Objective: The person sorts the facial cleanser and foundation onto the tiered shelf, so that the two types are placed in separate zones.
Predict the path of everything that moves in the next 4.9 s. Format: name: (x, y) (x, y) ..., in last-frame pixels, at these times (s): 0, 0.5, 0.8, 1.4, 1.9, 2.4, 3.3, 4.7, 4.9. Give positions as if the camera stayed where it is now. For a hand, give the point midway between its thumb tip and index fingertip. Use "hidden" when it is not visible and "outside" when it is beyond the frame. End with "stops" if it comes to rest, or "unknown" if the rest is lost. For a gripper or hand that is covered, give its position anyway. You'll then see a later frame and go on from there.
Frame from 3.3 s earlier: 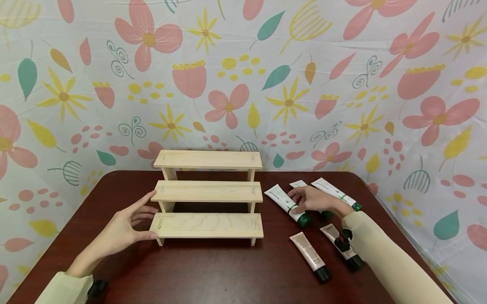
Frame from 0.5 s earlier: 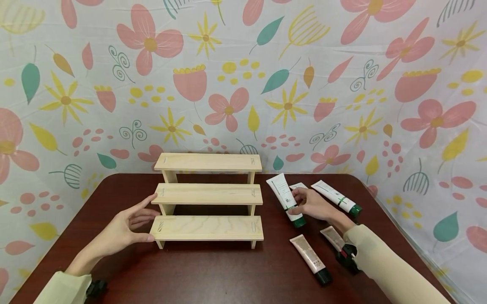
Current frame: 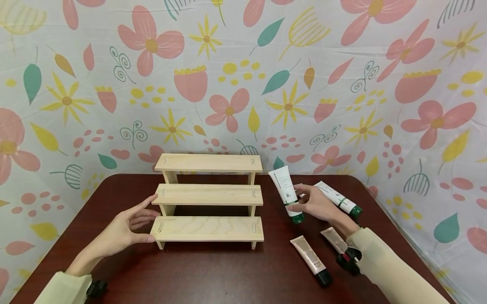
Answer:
white cleanser tube with green cap: (287, 193) (286, 185) (285, 178) (272, 165) (254, 155) (235, 145) (206, 136) (183, 136) (181, 136)
right hand: (297, 196) (293, 190) (292, 181) (279, 171) (258, 162) (240, 153) (211, 142) (188, 141) (186, 141)

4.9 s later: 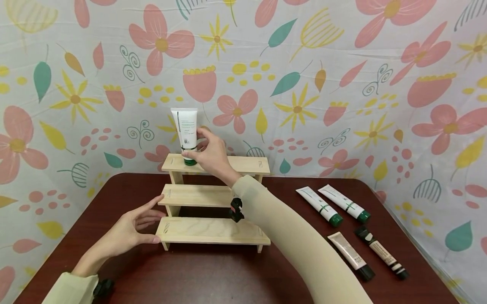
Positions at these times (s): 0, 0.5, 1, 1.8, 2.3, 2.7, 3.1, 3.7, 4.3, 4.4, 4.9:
right hand: (194, 142) (193, 142) (194, 142) (199, 146) (218, 155) (238, 165) (271, 175) (309, 190) (327, 197) (329, 198) (334, 203)

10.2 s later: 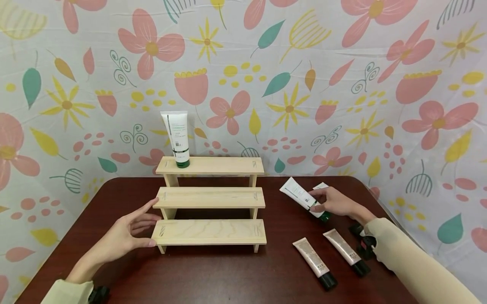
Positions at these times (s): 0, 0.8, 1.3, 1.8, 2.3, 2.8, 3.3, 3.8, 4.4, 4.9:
white cleanser tube with green cap: (304, 198) (298, 195) (294, 192) (291, 186) (286, 178) (271, 169) (255, 157) (238, 147) (223, 141) (213, 139)
right hand: (317, 201) (310, 199) (307, 197) (302, 192) (297, 183) (282, 175) (264, 164) (246, 154) (230, 147) (221, 144)

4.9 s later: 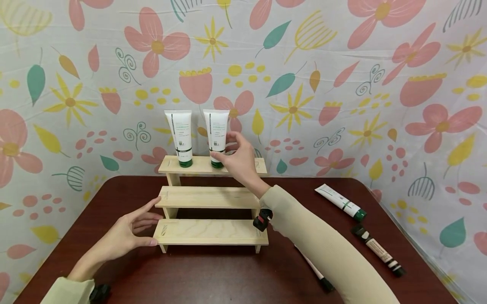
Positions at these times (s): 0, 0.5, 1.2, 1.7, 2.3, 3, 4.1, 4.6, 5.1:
right hand: (224, 144) (220, 145) (221, 145) (221, 146) (223, 146) (275, 162) (347, 197) (349, 200) (347, 201)

